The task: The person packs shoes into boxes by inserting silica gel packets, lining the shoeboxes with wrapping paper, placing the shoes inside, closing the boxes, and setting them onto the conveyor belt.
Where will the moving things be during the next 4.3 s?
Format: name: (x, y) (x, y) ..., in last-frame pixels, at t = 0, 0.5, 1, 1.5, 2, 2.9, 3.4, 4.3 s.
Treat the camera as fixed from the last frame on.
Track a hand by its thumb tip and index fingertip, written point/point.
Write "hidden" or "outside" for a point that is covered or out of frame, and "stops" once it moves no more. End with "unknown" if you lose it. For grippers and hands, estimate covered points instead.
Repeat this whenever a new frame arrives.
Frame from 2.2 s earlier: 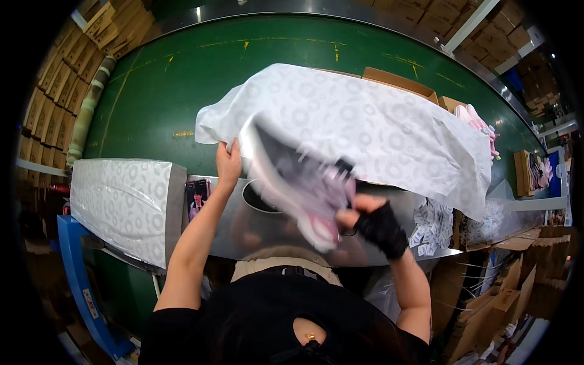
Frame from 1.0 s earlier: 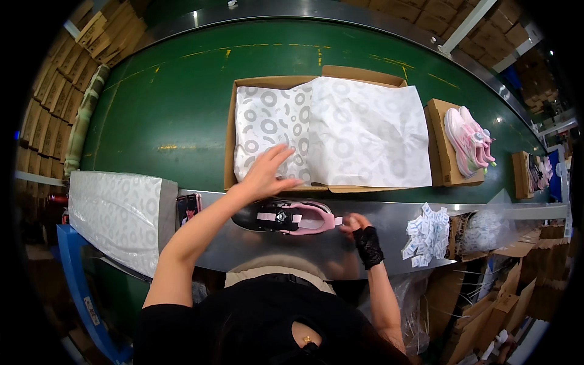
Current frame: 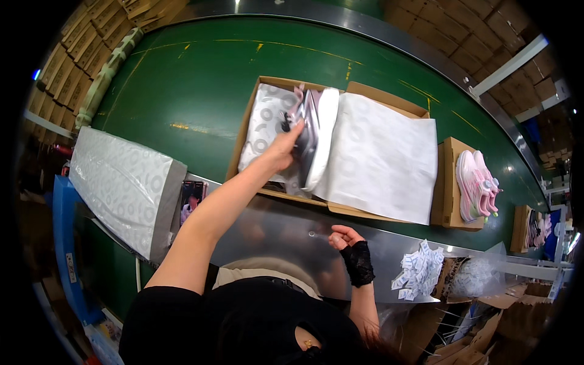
brown 361 kids shoebox: (324, 146) (306, 133) (287, 134) (203, 140) (117, 200) (371, 218) (369, 211) (360, 216)
black and pink sneaker: (308, 139) (310, 134) (310, 134) (310, 134) (310, 134) (310, 134) (331, 199) (370, 233)
left hand: (302, 125)/(305, 137) (233, 127)/(248, 131) (248, 130)/(258, 141) (132, 179)/(150, 164) (86, 264)/(93, 246) (267, 213)/(279, 220) (341, 202)/(342, 210) (333, 277)/(336, 250)
right hand: (332, 239)/(333, 228) (344, 193)/(354, 176) (329, 188)/(316, 160) (352, 201)/(368, 182) (318, 209)/(330, 193) (394, 290)/(404, 279) (326, 303)/(321, 292) (400, 266)/(415, 253)

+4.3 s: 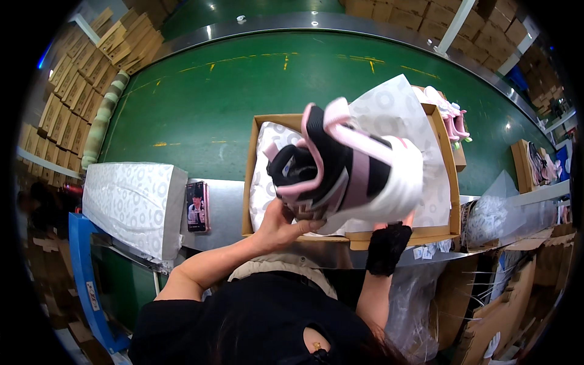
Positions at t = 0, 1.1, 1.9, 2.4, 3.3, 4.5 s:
brown 361 kids shoebox: (351, 182) (297, 146) (296, 177) (301, 165) hidden hidden
left hand: (319, 224)/(318, 199) (286, 147)/(296, 144) (254, 121)/(259, 131) (262, 152)/(278, 155) (139, 212)/(148, 200) (263, 185)/(248, 170)
right hand: (392, 207)/(408, 194) (342, 226)/(349, 204) (335, 229)/(334, 222) (335, 216)/(334, 207) (342, 227)/(346, 218) (327, 249)/(337, 242)

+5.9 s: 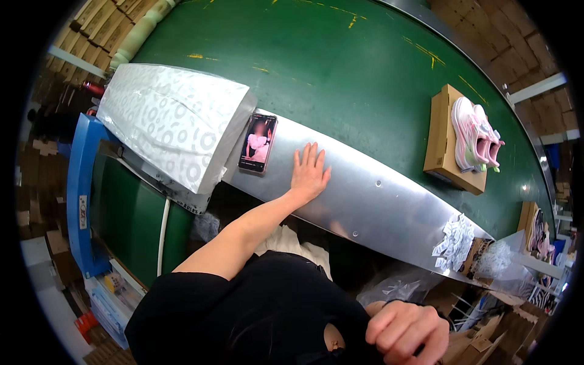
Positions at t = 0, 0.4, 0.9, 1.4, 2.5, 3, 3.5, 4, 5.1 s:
blue-framed chair with wooden seat: (284, 325) (284, 325) (284, 325) (268, 308) (259, 294) (254, 298) (252, 298) (251, 313) (239, 318)
left hand: (329, 169)/(323, 150) (333, 173)/(327, 153) (331, 152)/(331, 129) (323, 133)/(313, 113) (333, 129)/(324, 111) (336, 126)/(328, 108) (333, 132)/(324, 114) (330, 133)/(317, 117) (326, 128)/(323, 109)
right hand: outside outside (310, 272)/(317, 271) (243, 314)/(244, 319) (211, 304)/(207, 305) (209, 309)/(206, 311) (221, 320)/(216, 317) (256, 277)/(266, 280) (214, 303)/(215, 308)

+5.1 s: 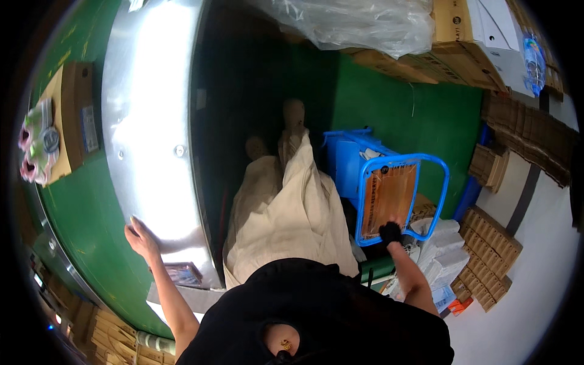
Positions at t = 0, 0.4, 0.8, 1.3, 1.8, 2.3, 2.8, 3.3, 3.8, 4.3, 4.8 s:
brown 361 kids shoebox: (66, 123) (66, 123) (66, 123) (66, 123) (66, 123) (66, 123) (66, 123) (66, 123) (42, 181) (62, 155) (65, 175)
pink and white sneaker: (36, 162) (36, 162) (36, 162) (36, 162) (36, 162) (47, 189) (60, 249) (154, 196) stops
pink and white sneaker: (35, 130) (35, 130) (35, 130) (35, 130) (35, 130) (30, 168) (30, 233) (117, 183) stops
blue-framed chair with wooden seat: (392, 199) (388, 196) (396, 192) hidden hidden hidden hidden hidden hidden hidden (392, 240)
left hand: (133, 222)/(127, 227) (129, 229)/(127, 235) (141, 215)/(146, 227) (171, 191)/(162, 206) (183, 203)/(168, 207) (185, 205)/(169, 207) (126, 277)/(124, 281) (109, 178)/(114, 181) (78, 232)/(86, 228) (129, 243)/(126, 240) (166, 257)/(166, 264)
right hand: (382, 224)/(389, 218) (357, 221)/(359, 222) (355, 199)/(356, 204) (346, 102)/(347, 100) (88, 133)/(72, 129) (55, 159)/(45, 158) (46, 227)/(42, 214) (112, 156)/(107, 161) (82, 161)/(55, 159) (121, 24)/(122, 23) unknown

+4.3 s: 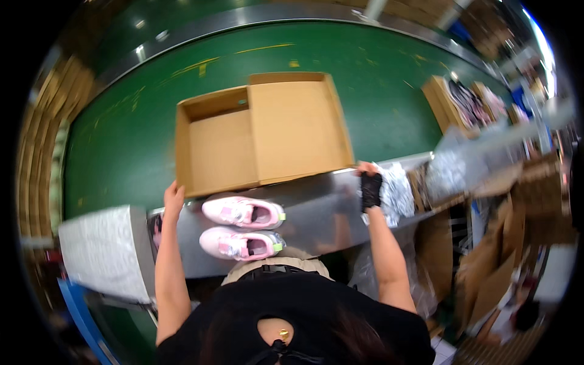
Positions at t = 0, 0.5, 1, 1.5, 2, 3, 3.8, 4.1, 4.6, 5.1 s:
brown 361 kids shoebox: (260, 135) (246, 145) (242, 141) (242, 139) (246, 138) (210, 131) stops
pink and white sneaker: (243, 213) (243, 213) (243, 213) (243, 213) (243, 213) (243, 213) (218, 217) (248, 135) hidden hidden
small white silica gel packet: hidden hidden (211, 142) (204, 129) (204, 129) hidden hidden hidden hidden hidden
white patterned wrapping paper sheet: hidden hidden (99, 255) (102, 250) (82, 229) (276, 116) (278, 130) (262, 120) (254, 123) (248, 135)
left hand: (180, 188)/(181, 181) (188, 243)/(179, 239) (129, 262)/(127, 260) (128, 254)/(126, 253) (65, 227)/(69, 224) (166, 156)/(159, 165) (170, 187)/(174, 186) (163, 177)/(161, 171) (232, 161)/(228, 148) (232, 200)/(223, 181)
right hand: (352, 169)/(352, 167) (392, 147)/(396, 145) (245, 181)/(233, 165) (246, 182)/(235, 174) (240, 192)/(225, 172) (397, 144)/(401, 150) (251, 229)/(259, 223) (245, 149)/(252, 145) (281, 166)/(286, 151) (300, 211)/(299, 201)

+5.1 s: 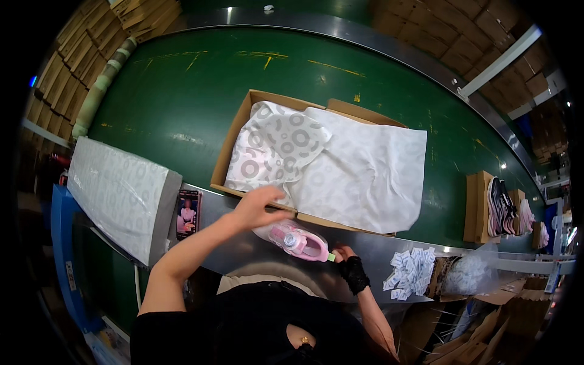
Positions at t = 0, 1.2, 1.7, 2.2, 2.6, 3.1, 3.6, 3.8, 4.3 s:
brown 361 kids shoebox: (310, 162) (310, 162) (310, 162) (310, 162) (310, 162) (357, 150) (308, 155) (308, 152) (332, 200)
white patterned wrapping paper sheet: (328, 164) (328, 164) (271, 132) (288, 142) (321, 158) (312, 156) hidden hidden hidden
left hand: (284, 220)/(282, 196) (287, 154)/(293, 161) (277, 149)/(273, 150) (286, 156)/(291, 157) (294, 177)/(296, 160) (272, 167)/(265, 154) (266, 161)/(264, 166) (268, 155)/(265, 160) (288, 197)/(285, 199)
right hand: (338, 254)/(341, 243) (317, 247)/(317, 238) (284, 175)/(301, 151) (293, 193)/(291, 171) (297, 215)/(304, 197) (360, 213)/(367, 201) (332, 210)/(326, 194) (334, 210)/(329, 190) (294, 242)/(297, 220)

